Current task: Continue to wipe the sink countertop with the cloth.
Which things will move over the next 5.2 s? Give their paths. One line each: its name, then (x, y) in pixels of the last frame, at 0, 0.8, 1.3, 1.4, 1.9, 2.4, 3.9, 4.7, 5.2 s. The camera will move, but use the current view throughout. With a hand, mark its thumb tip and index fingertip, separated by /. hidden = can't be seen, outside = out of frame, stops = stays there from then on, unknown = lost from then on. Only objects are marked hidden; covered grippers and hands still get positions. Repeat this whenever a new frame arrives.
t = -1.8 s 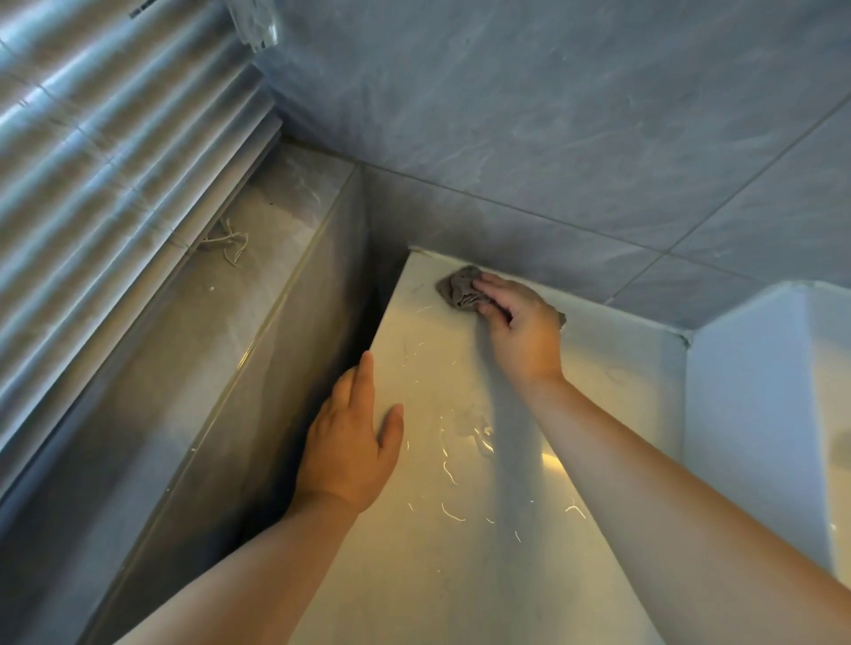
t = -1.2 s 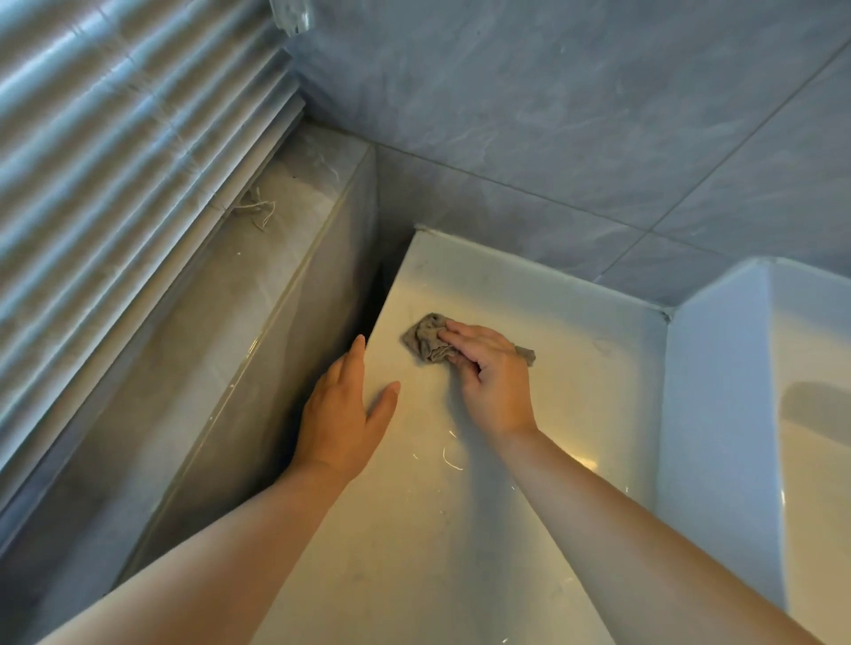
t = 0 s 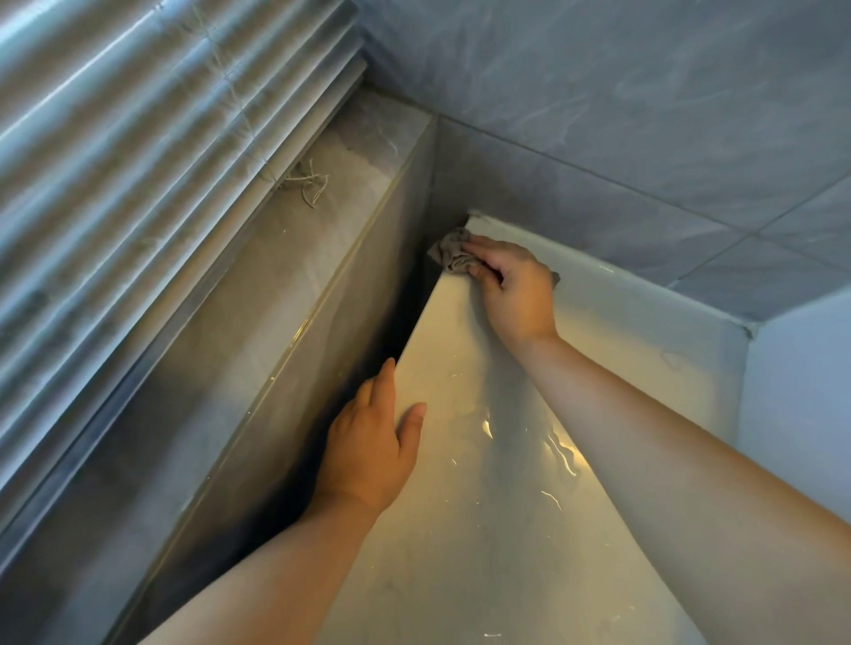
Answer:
gray cloth: (455, 251) (417, 353) (411, 376) (412, 342) (390, 411) (506, 345) (552, 431) (699, 458) (641, 490)
left hand: (419, 401)/(388, 356) (405, 478)/(371, 406) (389, 526)/(374, 450) (391, 528)/(376, 452) (395, 533)/(376, 453) (399, 566)/(377, 452) (433, 591)/(426, 493) (436, 603)/(429, 489) (429, 592)/(422, 495)
right hand: (474, 266)/(464, 243) (445, 370)/(429, 349) (445, 381)/(426, 360) (436, 352)/(421, 330) (420, 424)/(402, 402) (530, 359)/(518, 333) (573, 460)/(569, 427) (712, 491)/(708, 456) (648, 531)/(661, 498)

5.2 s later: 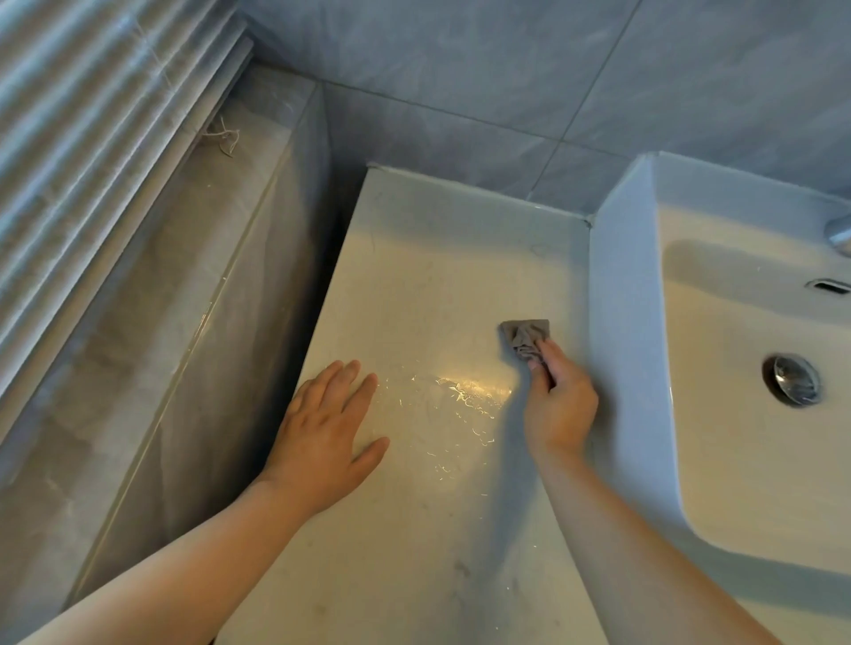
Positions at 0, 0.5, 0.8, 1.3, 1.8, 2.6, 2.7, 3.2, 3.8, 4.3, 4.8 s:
gray cloth: (527, 339) (541, 373) (553, 375) (505, 416) (537, 372) (423, 454) (447, 436) (477, 337) (407, 437) (409, 326) (360, 419)
left hand: (383, 437)/(368, 380) (384, 438)/(368, 376) (385, 440)/(369, 374) (384, 445)/(370, 369) (388, 447)/(371, 371) (357, 479)/(334, 406) (356, 496)/(334, 421) (367, 511)/(333, 420) (376, 505)/(331, 418) (335, 494)/(293, 428) (299, 532)/(257, 459)
right hand: (535, 365)/(541, 342) (546, 394)/(547, 375) (561, 402)/(568, 379) (518, 447)/(522, 417) (550, 391)/(542, 366) (446, 474)/(437, 444) (467, 453)/(459, 424) (484, 361)/(485, 337) (424, 452)/(413, 432) (422, 334)/(414, 322) (383, 431)/(372, 413)

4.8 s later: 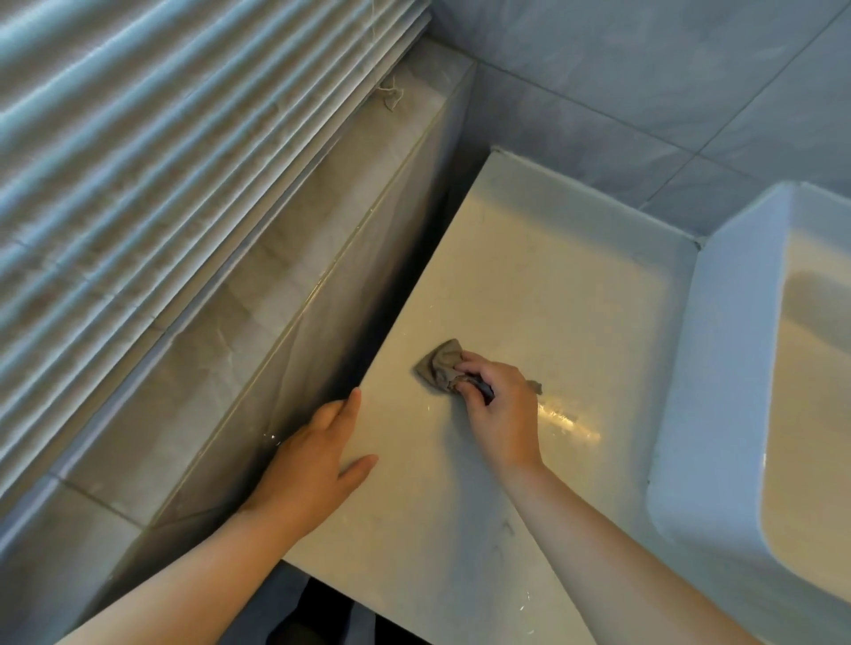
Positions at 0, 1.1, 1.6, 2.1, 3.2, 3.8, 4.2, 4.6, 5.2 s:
gray cloth: (444, 368) (392, 334) (388, 409) (494, 333) (507, 369) (531, 332) (524, 344) (490, 425) (584, 401)
left hand: (377, 446)/(353, 376) (350, 449)/(329, 396) (346, 469)/(331, 420) (390, 459)/(380, 393) (415, 443)/(403, 391) (422, 437)/(412, 389) (422, 438)/(414, 389) (424, 454)/(418, 390) (425, 470)/(418, 391)
right hand: (462, 385)/(456, 365) (409, 344)/(400, 329) (412, 415)/(397, 403) (509, 342)/(504, 327) (520, 371)/(531, 345) (544, 356)/(545, 331) (534, 365)/(531, 345) (506, 445)/(497, 426) (584, 427)/(588, 404)

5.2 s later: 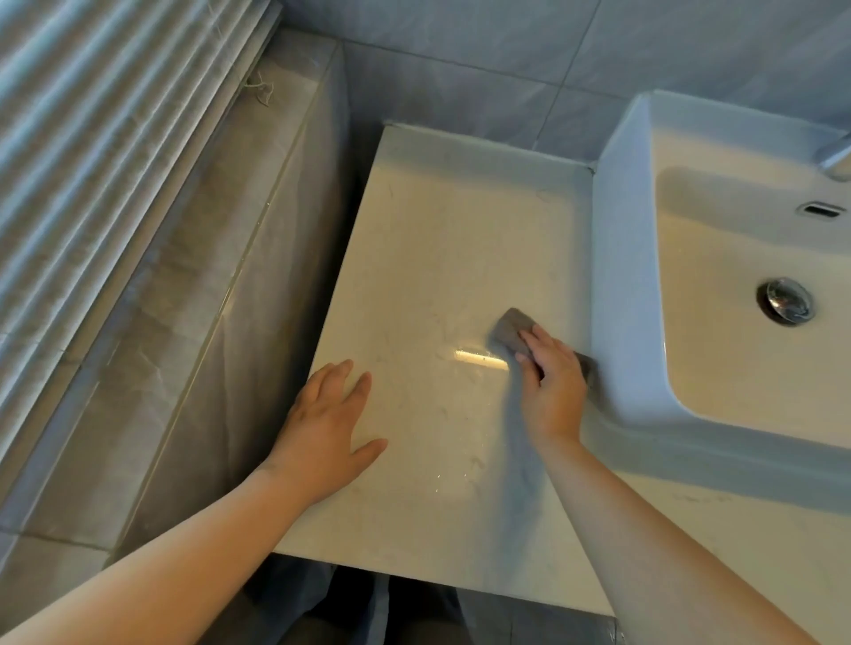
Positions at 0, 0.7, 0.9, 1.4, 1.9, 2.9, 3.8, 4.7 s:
gray cloth: (519, 332) (565, 371) (533, 381) (532, 443) (554, 419) (539, 533) (577, 419) (416, 446)
left hand: (387, 433)/(365, 364) (397, 461)/(365, 365) (397, 463)/(366, 366) (396, 463)/(365, 366) (407, 528)/(390, 447) (405, 532)/(389, 452) (403, 536)/(385, 454) (336, 508)/(319, 453)
right hand: (524, 355)/(523, 335) (571, 392)/(569, 376) (530, 408)/(541, 385) (537, 464)/(537, 434) (557, 444)/(568, 420) (536, 568)/(551, 534) (579, 443)/(586, 417) (429, 473)/(427, 441)

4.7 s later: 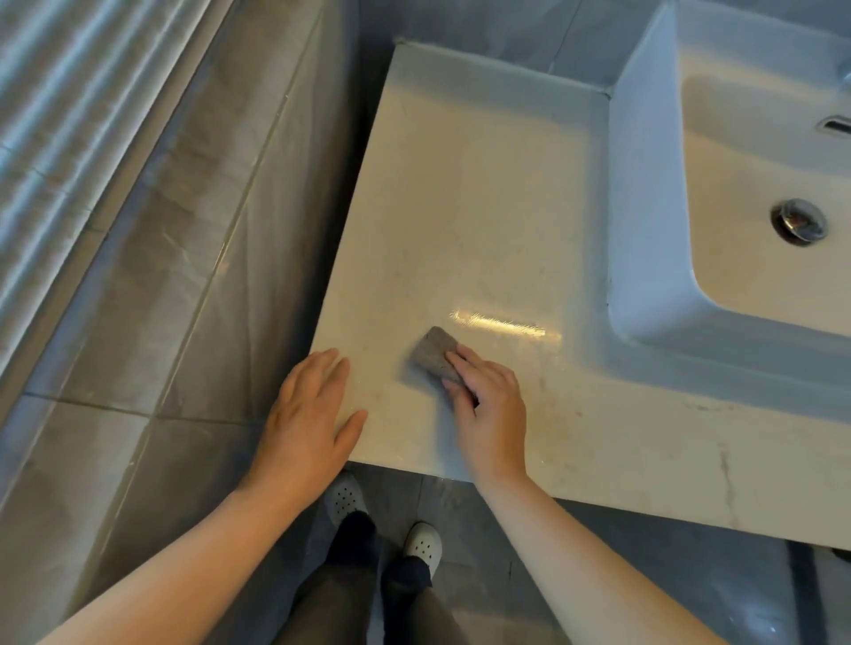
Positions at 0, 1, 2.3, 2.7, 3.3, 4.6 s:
gray cloth: (437, 354) (397, 349) (336, 265) (302, 378) (324, 497) (456, 455)
left hand: (360, 411)/(340, 361) (343, 407)/(326, 358) (310, 442)/(288, 411) (278, 505)/(257, 481) (253, 595)/(243, 558) (353, 495)/(319, 418)
right hand: (451, 378)/(449, 349) (415, 365)/(401, 339) (352, 274)/(339, 262) (324, 387)/(305, 367) (324, 488)/(304, 477) (458, 445)/(444, 426)

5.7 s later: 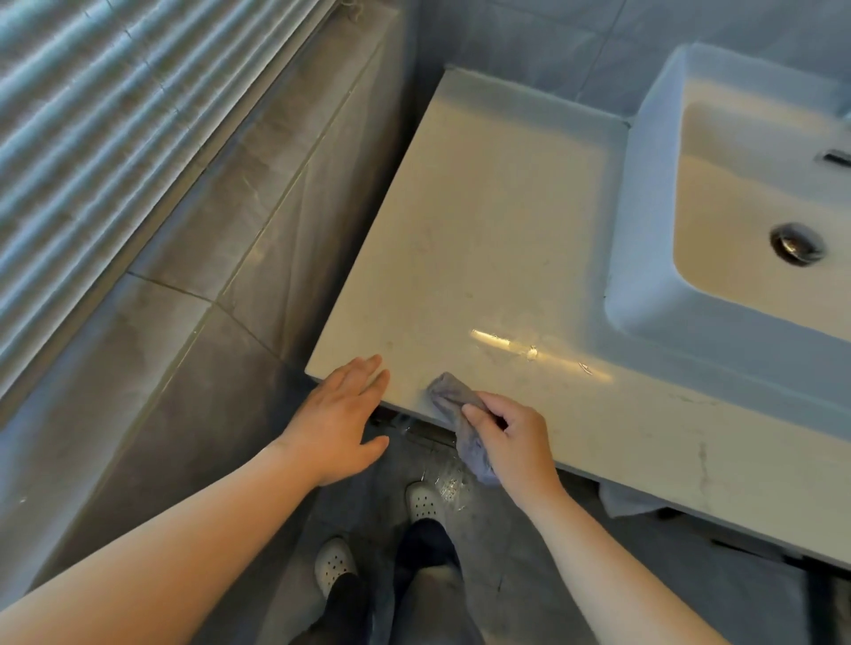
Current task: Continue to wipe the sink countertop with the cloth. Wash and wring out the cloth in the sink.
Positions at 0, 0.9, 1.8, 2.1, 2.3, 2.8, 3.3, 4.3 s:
gray cloth: (463, 416) (546, 324) (604, 390) outside outside outside outside outside
left hand: (393, 430)/(388, 360) (406, 424)/(391, 359) (455, 386)/(457, 331) (792, 288)/(758, 233) outside outside outside outside
right hand: (469, 406)/(454, 403) (555, 342)/(561, 318) (617, 379)/(610, 351) outside outside outside outside outside

